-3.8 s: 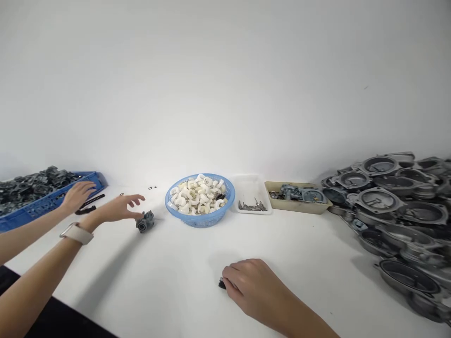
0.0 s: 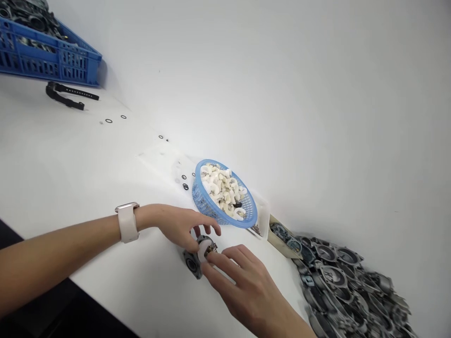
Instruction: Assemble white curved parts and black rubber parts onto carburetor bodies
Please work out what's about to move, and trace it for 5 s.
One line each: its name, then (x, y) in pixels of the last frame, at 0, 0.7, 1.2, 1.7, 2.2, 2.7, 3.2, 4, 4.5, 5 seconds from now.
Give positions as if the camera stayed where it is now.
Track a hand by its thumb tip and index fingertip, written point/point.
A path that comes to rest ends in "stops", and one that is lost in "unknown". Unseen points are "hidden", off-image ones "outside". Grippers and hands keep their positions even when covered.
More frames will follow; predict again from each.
gray metal carburetor body: (198, 257) (204, 257) (206, 260) (210, 260) (210, 258) (210, 261) (212, 260) (218, 270) stops
small metal pin: hidden hidden hidden hidden hidden hidden (253, 244) (221, 256) (218, 255) (218, 258)
left hand: (195, 252)/(220, 237) (195, 271)/(221, 245) (205, 268)/(209, 249) (209, 269)/(211, 250) (210, 267)/(213, 251) (210, 270)/(212, 252) (209, 267)/(209, 253) (206, 268)/(212, 260) stops
right hand: (223, 265)/(204, 269) (207, 259)/(205, 248) (266, 221)/(267, 220) (246, 218)/(248, 213) (252, 221)/(253, 217) (257, 220)/(257, 218) (254, 246)/(249, 244) (225, 255)/(220, 254) (220, 260)/(216, 252) (220, 264)/(215, 252)

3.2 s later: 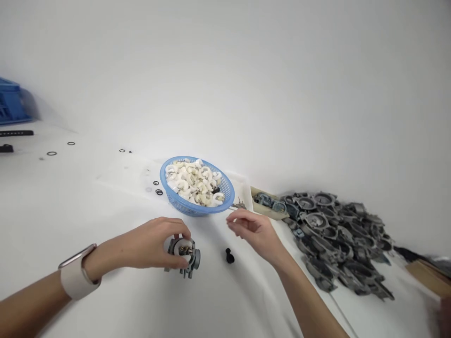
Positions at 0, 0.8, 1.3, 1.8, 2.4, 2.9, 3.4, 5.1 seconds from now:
gray metal carburetor body: (184, 255) (187, 261) (187, 261) (186, 260) (187, 260) (185, 260) (186, 265) (181, 272)
white curved plastic float: (183, 248) (185, 253) (184, 254) (183, 254) (184, 254) (182, 254) (181, 260) (182, 267)
small metal pin: (228, 223) (197, 246) (195, 247) (196, 249) hidden hidden hidden hidden
left hand: (186, 262)/(187, 248) (186, 264)/(191, 253) (186, 263)/(191, 254) (183, 264)/(189, 252) (182, 263)/(193, 252) (180, 262)/(191, 249) (180, 266)/(187, 250) (177, 228)/(188, 211)
right hand: (228, 224)/(226, 224) (198, 244)/(198, 244) (198, 251)/(194, 245) (198, 255)/(193, 244) (205, 260)/(194, 242) (204, 265)/(194, 245) (188, 273)/(187, 249) (173, 290)/(170, 250)

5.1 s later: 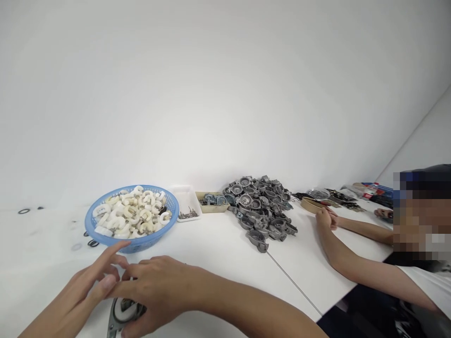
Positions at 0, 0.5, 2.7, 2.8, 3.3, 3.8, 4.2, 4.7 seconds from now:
gray metal carburetor body: (125, 315) (187, 258) (289, 225) (289, 225) hidden hidden hidden hidden
white curved plastic float: (125, 308) (190, 251) hidden hidden hidden hidden hidden hidden
black rubber part: (185, 263) (185, 263) (185, 263) (185, 263) (185, 265) (173, 286) (171, 285) (167, 282)
left hand: (110, 268)/(125, 242) (118, 265)/(129, 244) (124, 292)/(133, 264) (127, 287)/(134, 266) (169, 280)/(163, 289) (173, 302)/(156, 308) (166, 299)/(157, 307) (165, 291)/(160, 292)
right hand: outside/(106, 298) (191, 271)/(180, 245) (268, 194)/(270, 193) (248, 193)/(248, 192) (192, 268)/(180, 271) (177, 297)/(164, 292) (173, 283)/(167, 288) (174, 284)/(168, 286)

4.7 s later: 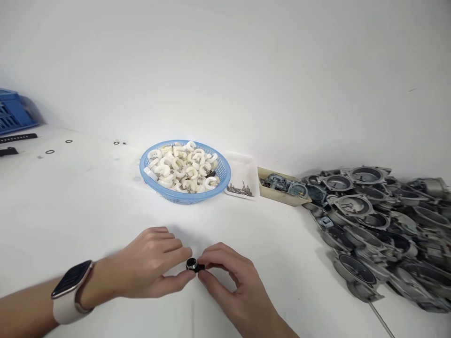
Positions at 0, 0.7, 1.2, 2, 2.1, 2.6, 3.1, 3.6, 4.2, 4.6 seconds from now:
black rubber part: (193, 266) (191, 268) (192, 270) (192, 275) (193, 274) (192, 287) (192, 282) (193, 281) (194, 281) (199, 282)
left hand: (191, 268)/(187, 264) (193, 273)/(182, 269) (194, 276)/(181, 272) (189, 274)/(180, 281) (189, 273)/(181, 282) (184, 271)/(173, 286) (186, 268)/(182, 280) (181, 264)/(177, 282) (182, 263)/(178, 281) (182, 267)/(183, 281)
right hand: (204, 269)/(196, 267) (206, 276)/(194, 272) (210, 280)/(197, 282) (209, 284)/(194, 281) (208, 287)/(195, 282) (203, 286)/(191, 280) (208, 281)/(195, 279) (213, 282)/(195, 278) (210, 281)/(194, 277) (209, 277)/(196, 269)

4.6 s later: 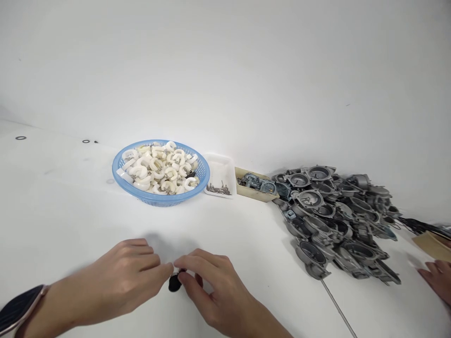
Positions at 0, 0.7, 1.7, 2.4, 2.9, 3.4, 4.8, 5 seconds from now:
black rubber part: (175, 282) (176, 285) (172, 264) (175, 267) (176, 269) (179, 264) stops
left hand: (158, 269)/(159, 283) (162, 272)/(158, 285) (159, 271)/(150, 290) (156, 275)/(156, 292) (159, 276)/(160, 288) (162, 268)/(172, 266) (157, 270)/(168, 276) (158, 272)/(172, 276)
right hand: (185, 275)/(172, 269) (184, 269)/(173, 257) (180, 271)/(171, 254) (178, 268)/(169, 265) (181, 265)/(173, 256) (178, 268)/(175, 252) (178, 271)/(172, 261) (178, 275)/(174, 276)

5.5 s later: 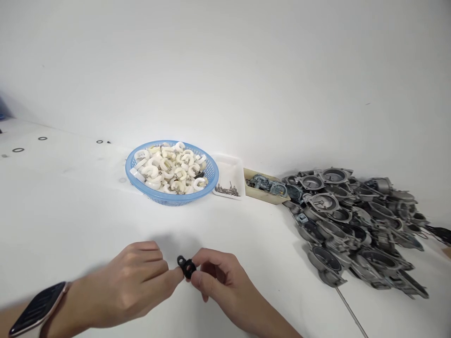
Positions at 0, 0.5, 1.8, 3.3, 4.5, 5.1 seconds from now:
black rubber part: (187, 267) (188, 264) (206, 237) (200, 249) (206, 235) (203, 241)
left hand: (172, 272)/(176, 283) (175, 278)/(186, 274) (166, 298)/(199, 240) (171, 298)/(194, 258) outside/(201, 302) outside/(199, 299)
right hand: (189, 274)/(185, 274) (192, 267)/(188, 273) (210, 238)/(204, 257) (208, 245)/(202, 258) (214, 234)/(207, 249) (211, 236)/(202, 245)

